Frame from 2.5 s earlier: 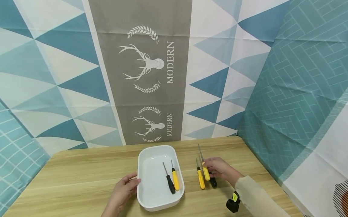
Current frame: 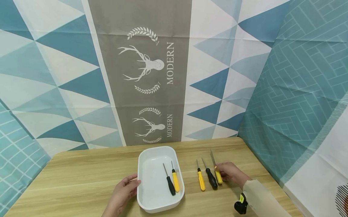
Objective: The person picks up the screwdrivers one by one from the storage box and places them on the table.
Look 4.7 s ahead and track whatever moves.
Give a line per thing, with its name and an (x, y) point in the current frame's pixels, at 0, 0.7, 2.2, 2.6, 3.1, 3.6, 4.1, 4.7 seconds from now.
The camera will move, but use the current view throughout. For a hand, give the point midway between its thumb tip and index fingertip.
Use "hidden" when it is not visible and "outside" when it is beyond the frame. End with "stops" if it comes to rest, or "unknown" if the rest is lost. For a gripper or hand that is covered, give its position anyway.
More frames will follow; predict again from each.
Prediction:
right hand: (213, 170) (213, 172) (216, 171) (217, 167) (213, 163) (205, 162) (194, 165) (180, 170)

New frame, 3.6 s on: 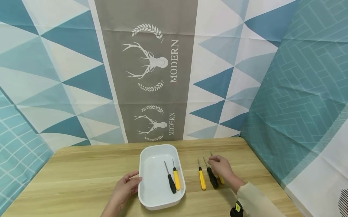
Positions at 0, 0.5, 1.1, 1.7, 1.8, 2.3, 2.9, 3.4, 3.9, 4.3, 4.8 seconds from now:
left hand: (136, 177) (134, 177) (134, 178) (134, 177) (133, 177) (140, 171) (152, 172) (157, 170) (160, 169) (163, 170) (165, 176)
right hand: (207, 161) (196, 164) (182, 169) (177, 171) stops

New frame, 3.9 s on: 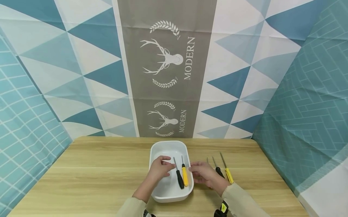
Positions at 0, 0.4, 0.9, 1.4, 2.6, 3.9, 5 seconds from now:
black-handled screwdriver: (178, 173) (178, 173) (178, 173) (178, 174) (178, 174) (174, 168) (168, 165)
left hand: (169, 164) (172, 166) (174, 171) (176, 175) (176, 179) (173, 172) (167, 168)

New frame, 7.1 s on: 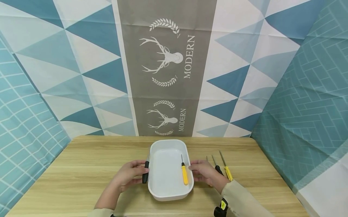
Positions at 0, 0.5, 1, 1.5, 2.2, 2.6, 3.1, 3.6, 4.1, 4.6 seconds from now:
black-handled screwdriver: (146, 165) (139, 165) (134, 167) (129, 168) (118, 173) (114, 174) (109, 176) (109, 177) stops
left hand: (144, 167) (136, 167) (130, 170) (125, 171) (113, 176) (109, 177) (104, 179) (105, 181) (105, 182) (102, 183)

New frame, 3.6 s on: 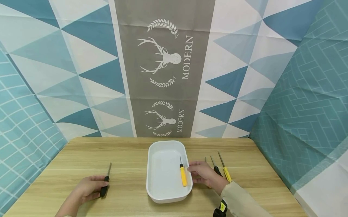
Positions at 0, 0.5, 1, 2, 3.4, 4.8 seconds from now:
left hand: (102, 183) (102, 184) (99, 186) (99, 173) (129, 166) (154, 165)

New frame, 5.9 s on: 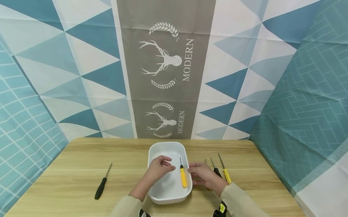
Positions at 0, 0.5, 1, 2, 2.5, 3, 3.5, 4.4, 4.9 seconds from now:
left hand: (170, 166) (172, 167) (175, 170) (178, 173) (179, 173) (180, 175) (180, 175) (180, 172) (177, 169)

